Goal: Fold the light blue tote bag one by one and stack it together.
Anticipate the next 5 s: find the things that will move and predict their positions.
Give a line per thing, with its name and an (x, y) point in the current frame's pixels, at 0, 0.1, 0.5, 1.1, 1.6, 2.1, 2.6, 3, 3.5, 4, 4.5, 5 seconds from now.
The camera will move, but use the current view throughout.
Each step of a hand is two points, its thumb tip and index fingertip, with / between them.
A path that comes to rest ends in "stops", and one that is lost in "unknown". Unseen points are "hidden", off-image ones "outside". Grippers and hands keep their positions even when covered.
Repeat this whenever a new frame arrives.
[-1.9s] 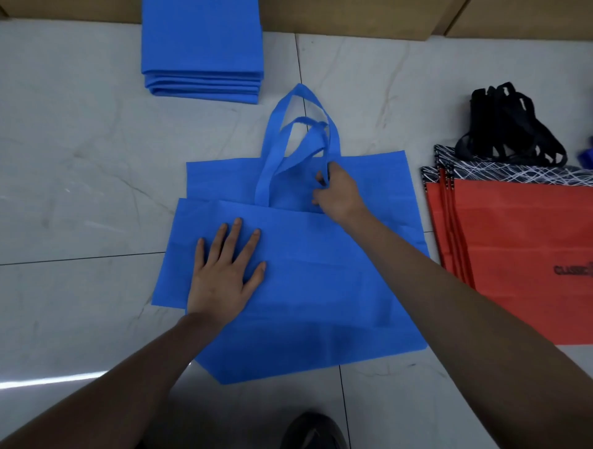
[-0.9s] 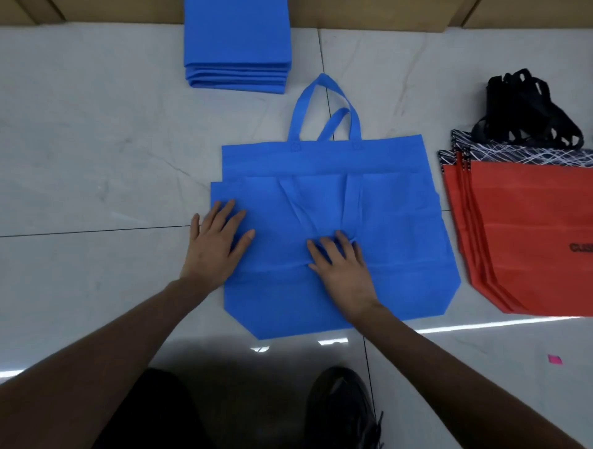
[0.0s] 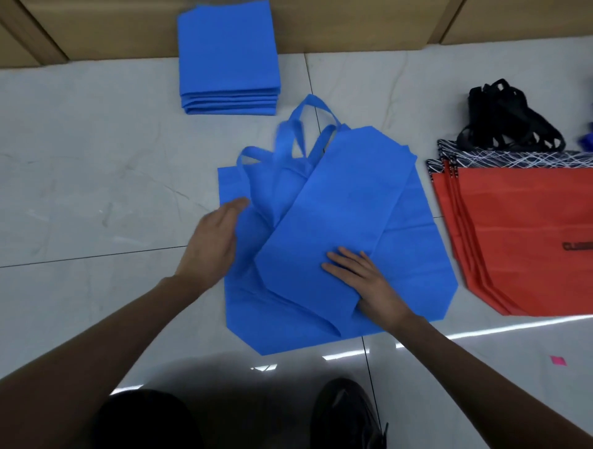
light blue tote bag: (329, 222) (331, 224) (329, 230) (322, 230) (320, 234) (317, 231) (323, 236) (334, 237) (339, 238) (341, 236) (359, 188) (335, 188)
left hand: (231, 228)/(242, 202) (229, 236)/(231, 205) (269, 204)/(263, 206) (326, 262)/(326, 248) (312, 236)/(313, 216) (310, 225)/(308, 200) (244, 263)/(296, 238) (275, 281)/(322, 257) (297, 307)/(326, 267) (286, 301)/(311, 246) (318, 223)/(308, 217) (306, 200)/(287, 221)
right hand: (352, 287)/(323, 259) (351, 289)/(327, 258) (366, 291)/(337, 264) (384, 248)/(369, 221) (347, 238)/(330, 218) (323, 234)/(327, 210) (378, 267)/(341, 230) (389, 280)/(344, 241) (395, 293)/(359, 254) (394, 277)/(361, 254) (390, 211)/(386, 225) (372, 182)/(374, 204)

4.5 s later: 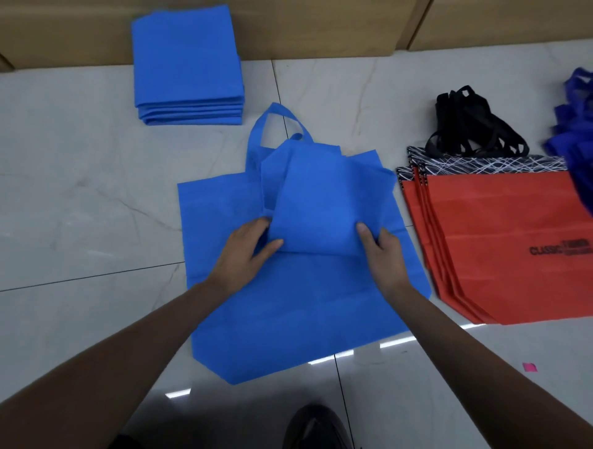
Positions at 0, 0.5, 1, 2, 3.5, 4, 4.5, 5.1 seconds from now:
light blue tote bag: (326, 201) (304, 199) (303, 185) (297, 184) (270, 224) (184, 49) (187, 67) (185, 61)
left hand: (284, 239)/(275, 232) (274, 213)/(255, 237) (270, 203)/(257, 210) (280, 201)/(253, 189) (254, 227)/(231, 195) (137, 56)/(115, 64) (168, 76)/(162, 69) (188, 77)/(173, 53)
right hand: (359, 224)/(356, 238) (342, 193)/(345, 215) (341, 178)/(343, 202) (306, 186)/(304, 165) (309, 216)/(306, 227) (228, 35)/(243, 39) (202, 74)/(205, 57) (194, 75)/(196, 55)

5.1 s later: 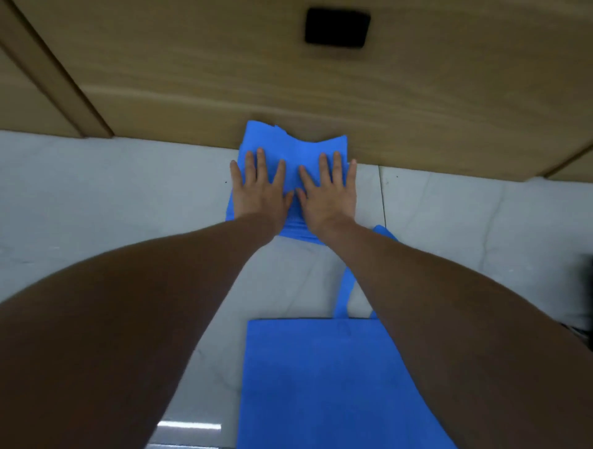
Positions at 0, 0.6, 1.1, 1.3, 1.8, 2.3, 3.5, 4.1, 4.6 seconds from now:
light blue tote bag: (338, 393) (338, 393) (363, 367) (364, 376) (367, 359) (364, 367) (343, 398) (345, 399) (350, 379)
left hand: (290, 186)/(280, 156) outside outside outside outside outside/(236, 429) (357, 442)/(319, 381) (355, 440)/(317, 381) (330, 424)/(318, 371)
right hand: (298, 184)/(304, 159) outside outside outside outside outside (426, 358)/(449, 320) (430, 319)/(432, 307) outside

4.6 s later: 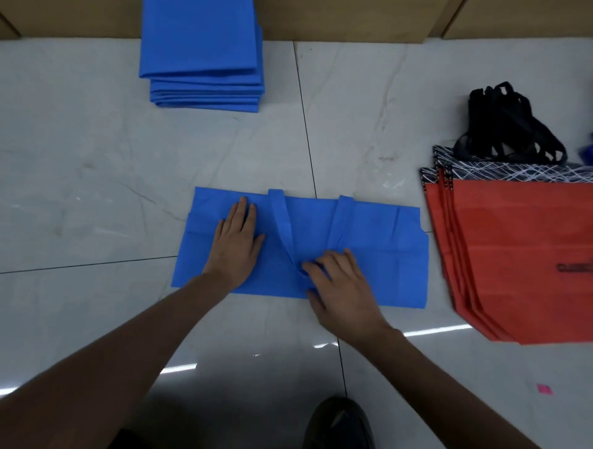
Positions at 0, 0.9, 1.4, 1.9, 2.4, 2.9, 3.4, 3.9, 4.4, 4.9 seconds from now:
light blue tote bag: (304, 248) (310, 230) (331, 221) (350, 208) (346, 216) (344, 229) (339, 222) (310, 214) (239, 52) (210, 35)
left hand: (262, 230)/(250, 200) (219, 236)/(197, 231) (214, 253)/(217, 219) (317, 208)/(299, 203) (322, 222)/(318, 202) (335, 233)/(323, 214) (350, 243)/(325, 213) (289, 225)/(267, 196) (159, 37)/(161, 66) (155, 19)/(145, 27)
right hand: (314, 286)/(311, 264) (319, 287)/(316, 249) (339, 267)/(322, 247) (368, 244)/(360, 243) (363, 253)/(372, 211) (362, 214)/(372, 203) (385, 187)/(393, 201) (359, 201)/(360, 220) (293, 32)/(303, 33) (242, 10)/(261, 0)

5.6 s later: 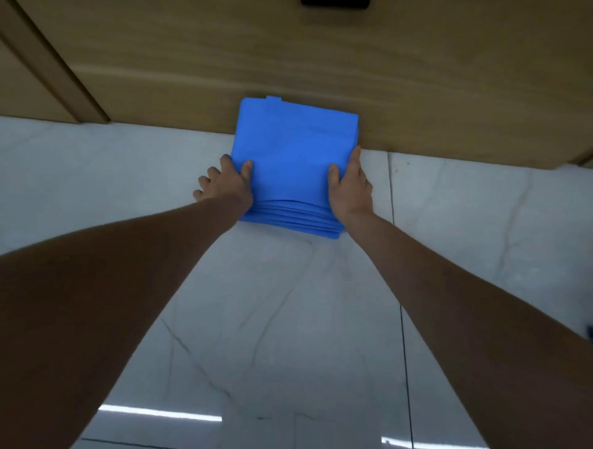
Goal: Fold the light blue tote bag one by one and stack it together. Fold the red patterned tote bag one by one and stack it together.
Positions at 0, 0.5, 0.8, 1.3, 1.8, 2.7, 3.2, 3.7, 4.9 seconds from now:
light blue tote bag: (295, 152) (293, 136) (293, 136) (293, 136) (293, 136) (293, 136) (293, 136) (293, 136) hidden
left hand: (246, 159)/(222, 158) (430, 319)/(429, 317) outside outside (577, 430)/(483, 387) outside/(512, 373) outside outside outside
right hand: (330, 163)/(356, 147) (501, 336)/(482, 319) outside outside outside outside outside outside outside

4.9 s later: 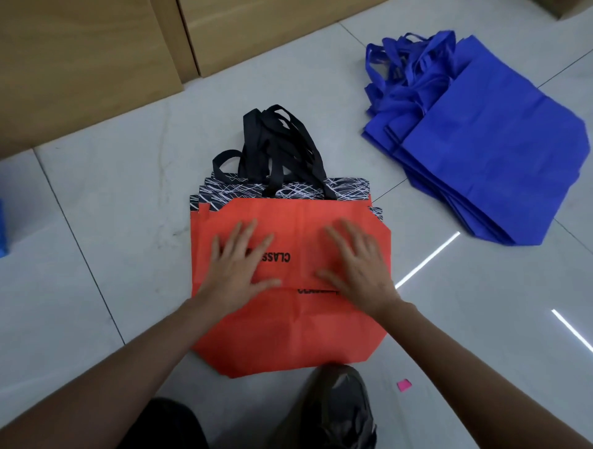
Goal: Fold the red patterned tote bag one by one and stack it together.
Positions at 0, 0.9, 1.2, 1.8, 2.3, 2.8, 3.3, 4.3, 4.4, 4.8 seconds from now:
red patterned tote bag: (296, 245) (305, 272) (307, 270) (291, 305) (291, 300) (291, 299) (293, 299) (295, 291) stops
left hand: (282, 278)/(269, 230) (270, 274)/(271, 250) (271, 274)/(271, 248) (270, 255)/(248, 253) (257, 245)/(248, 252) (258, 246)/(247, 252) (259, 283)/(233, 242) (291, 307)/(290, 285) (282, 281)/(280, 272) (270, 325)/(264, 307)
right hand: (318, 267)/(329, 224) (321, 283)/(321, 257) (329, 239)/(344, 218) (320, 215)/(323, 213) (337, 192)/(337, 179) (341, 191)/(339, 189) (328, 234)/(324, 222) (342, 269)/(331, 252) (353, 269)/(345, 246) (337, 262)/(328, 240)

